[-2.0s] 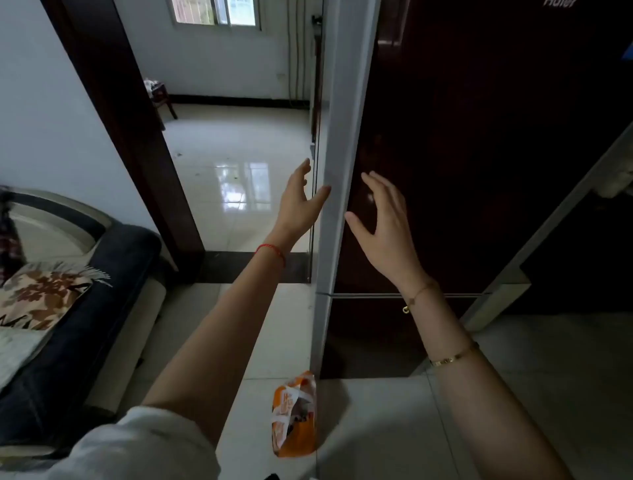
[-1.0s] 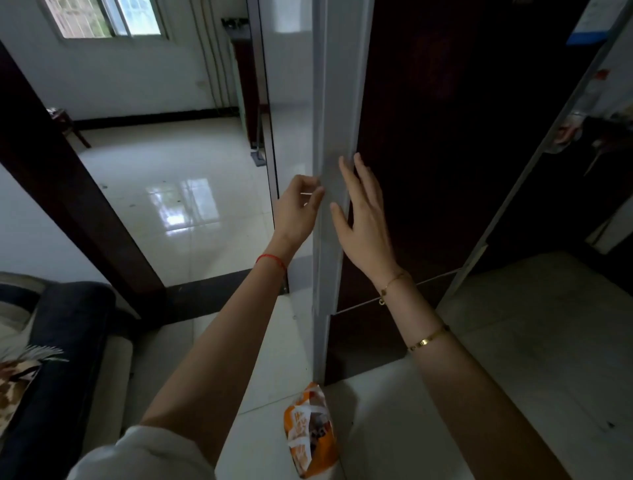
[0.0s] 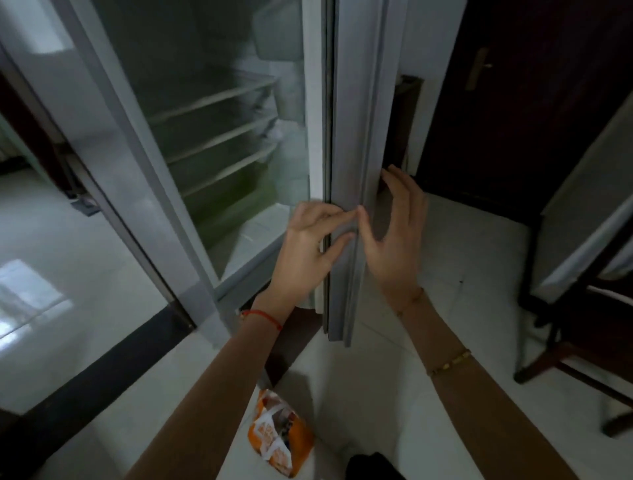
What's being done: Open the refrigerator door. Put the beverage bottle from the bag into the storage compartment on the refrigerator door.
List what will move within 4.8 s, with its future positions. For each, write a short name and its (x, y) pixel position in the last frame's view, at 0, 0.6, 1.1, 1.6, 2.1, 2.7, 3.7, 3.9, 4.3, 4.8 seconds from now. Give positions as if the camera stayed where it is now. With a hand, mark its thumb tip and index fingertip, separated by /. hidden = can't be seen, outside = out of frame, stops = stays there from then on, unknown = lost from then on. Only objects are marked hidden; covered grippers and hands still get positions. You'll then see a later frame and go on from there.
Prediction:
upper refrigerator door: (341, 158) (397, 126) (422, 103) (435, 82) (434, 82) (428, 76) (446, 94) stops
left hand: (348, 231)/(352, 210) (442, 197)/(451, 161) (492, 184)/(505, 141) (516, 164)/(530, 120) (525, 143)/(536, 99) (514, 137)/(525, 99) (464, 146)/(457, 112) (444, 159)/(435, 125) (374, 216)/(358, 190) (271, 329)/(246, 318)
right hand: (365, 202)/(388, 174) (478, 183)/(503, 146) (537, 154)/(563, 121) (561, 117)/(576, 95) (558, 95)/(562, 80) (545, 79)/(547, 71) (496, 121)/(499, 102) (471, 138)/(471, 118) (399, 200)/(389, 182) (303, 284)/(292, 271)

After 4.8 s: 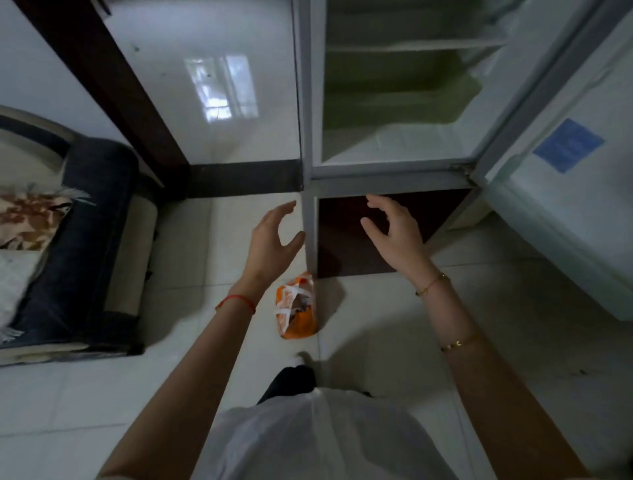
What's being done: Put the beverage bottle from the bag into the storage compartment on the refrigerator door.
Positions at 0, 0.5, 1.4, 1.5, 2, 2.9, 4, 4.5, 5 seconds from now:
orange and white bag: (296, 308) (296, 308) (300, 309) (301, 309) (300, 308) (332, 285) (426, 273) (455, 250) (453, 239)
red-capped water bottle: hidden hidden hidden hidden (304, 294) (304, 294) (456, 251) (482, 225) (525, 198)
left hand: (303, 232)/(293, 205) (274, 258)/(269, 246) (283, 305)/(282, 309) (282, 303)/(283, 305) (280, 287)/(282, 291) (315, 220)/(323, 226) (527, 128)/(556, 129) (567, 90)/(594, 88) (582, 57)/(602, 55)
right hand: (364, 220)/(367, 199) (322, 251)/(323, 240) (297, 298)/(298, 285) (298, 299)/(299, 285) (305, 285)/(308, 290) (365, 237)/(366, 238) (476, 231)/(490, 246) (516, 194)/(515, 199) (554, 170)/(577, 173)

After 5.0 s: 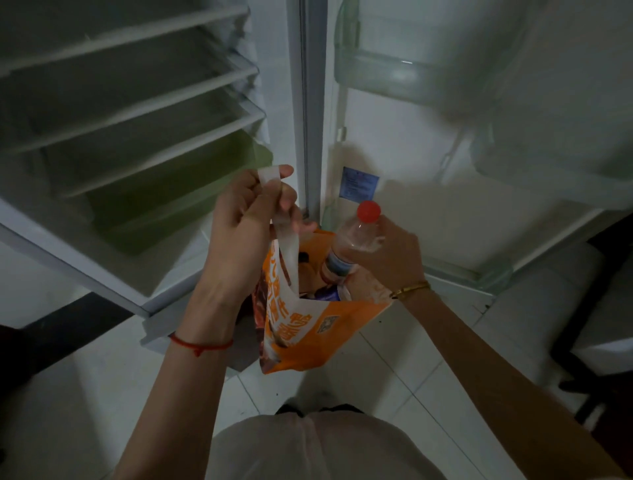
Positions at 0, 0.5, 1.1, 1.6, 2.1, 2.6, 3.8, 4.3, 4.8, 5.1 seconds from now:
orange and white bag: (316, 312) (313, 282) (307, 263) (304, 267) (295, 294) (281, 318) (316, 290) (322, 285) (310, 304) (307, 325)
red-capped water bottle: (351, 244) (376, 180) (348, 205) stops
green-capped water bottle: (306, 274) (306, 274) (306, 274) (306, 274) (306, 285) (306, 295) (381, 218) stops
left hand: (275, 183)/(294, 172) (271, 183)/(289, 175) (271, 180)/(289, 174) (265, 179)/(284, 174) (268, 194)/(288, 188) (255, 206)/(275, 199) (277, 199)/(297, 192) (279, 201)/(302, 196) (276, 202)/(302, 199) (276, 210)/(301, 206)
right hand: (344, 241)/(364, 231) (364, 176)/(386, 163) (339, 197)/(353, 194) (355, 194)/(370, 197) unknown

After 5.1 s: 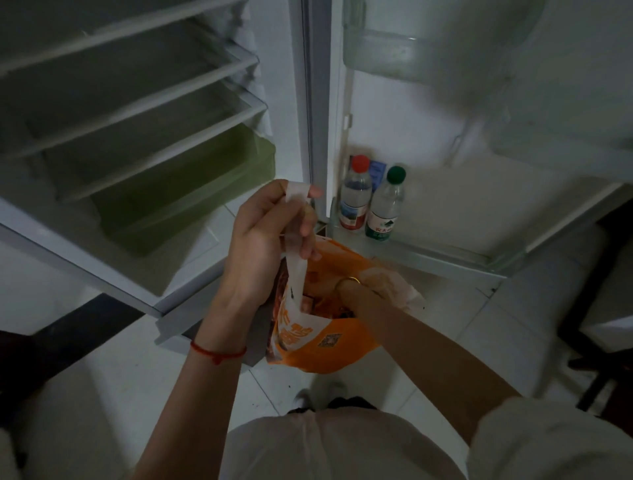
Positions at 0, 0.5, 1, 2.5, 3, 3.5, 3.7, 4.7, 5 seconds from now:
orange and white bag: (331, 315) (323, 323) (325, 310) (403, 309) (395, 327) (392, 326) (390, 318) (398, 299) (431, 302)
red-capped water bottle: (310, 272) (314, 282) (393, 249) (434, 211) stops
red-capped water bottle: hidden hidden hidden (381, 285) (364, 294) (353, 300) (349, 302) (476, 214) (461, 219)
left hand: (294, 199)/(319, 194) (292, 200)/(317, 197) (312, 192)/(334, 187) (366, 200)/(394, 201) (377, 204)/(401, 205) (375, 203)/(402, 202) (359, 194)/(387, 189) (354, 193)/(380, 187) (383, 200)/(413, 194)

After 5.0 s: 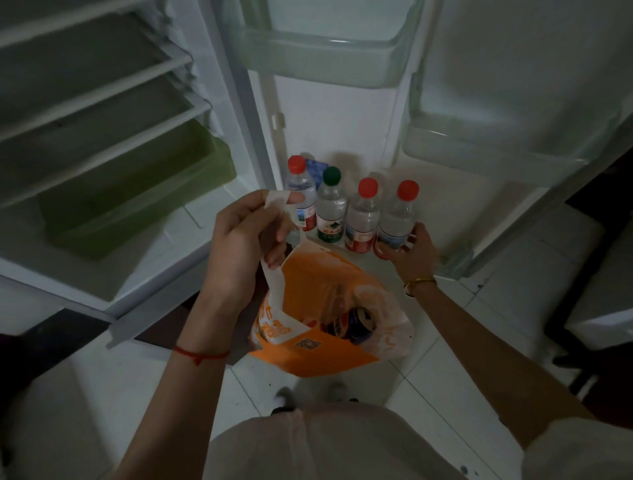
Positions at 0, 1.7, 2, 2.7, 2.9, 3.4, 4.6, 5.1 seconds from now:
orange and white bag: (321, 315) (303, 325) (309, 308) (293, 296) (304, 300) (337, 305) (345, 307) (332, 312)
white-capped clear bottle: hidden hidden hidden (368, 240) (412, 237) (464, 219) (440, 235) (440, 235)
blue Pepsi can: (351, 325) (351, 325) (351, 325) (351, 325) (351, 325) (351, 325) (351, 325) (328, 322)
left hand: (275, 208)/(303, 202) (277, 188)/(309, 179) (287, 188)/(317, 182) (276, 188)/(298, 178) (288, 189)/(301, 184) (313, 196)/(331, 189) (323, 198)/(343, 201) (312, 194)/(334, 197)

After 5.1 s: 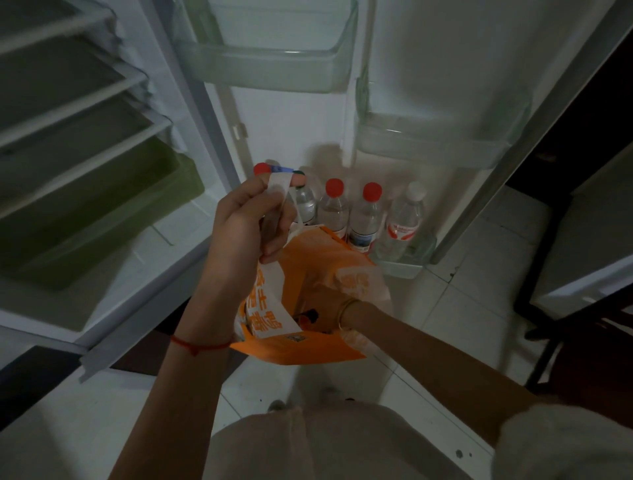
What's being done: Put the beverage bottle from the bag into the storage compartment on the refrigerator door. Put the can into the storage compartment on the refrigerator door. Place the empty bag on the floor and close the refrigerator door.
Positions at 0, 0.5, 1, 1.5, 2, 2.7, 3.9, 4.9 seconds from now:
orange and white bag: (309, 302) (297, 308) (277, 293) (294, 295) (304, 298) (306, 298) (144, 469) (161, 466)
blue Pepsi can: (309, 318) (290, 300) (351, 138) (424, 44) (405, 81) (401, 88) hidden hidden
left hand: (278, 192)/(299, 193) (259, 192)/(282, 183) (250, 123)/(276, 108) (252, 128)/(280, 111) (258, 133)/(286, 114) (239, 136)/(265, 118) (86, 413)/(87, 411) outside/(131, 478)
right hand: (301, 325)/(309, 317) (299, 315)/(302, 285) (361, 163)/(392, 109) (399, 57)/outside (384, 84)/(426, 9) (382, 30)/(383, 33) (138, 350)/(136, 352) (159, 408)/(162, 407)

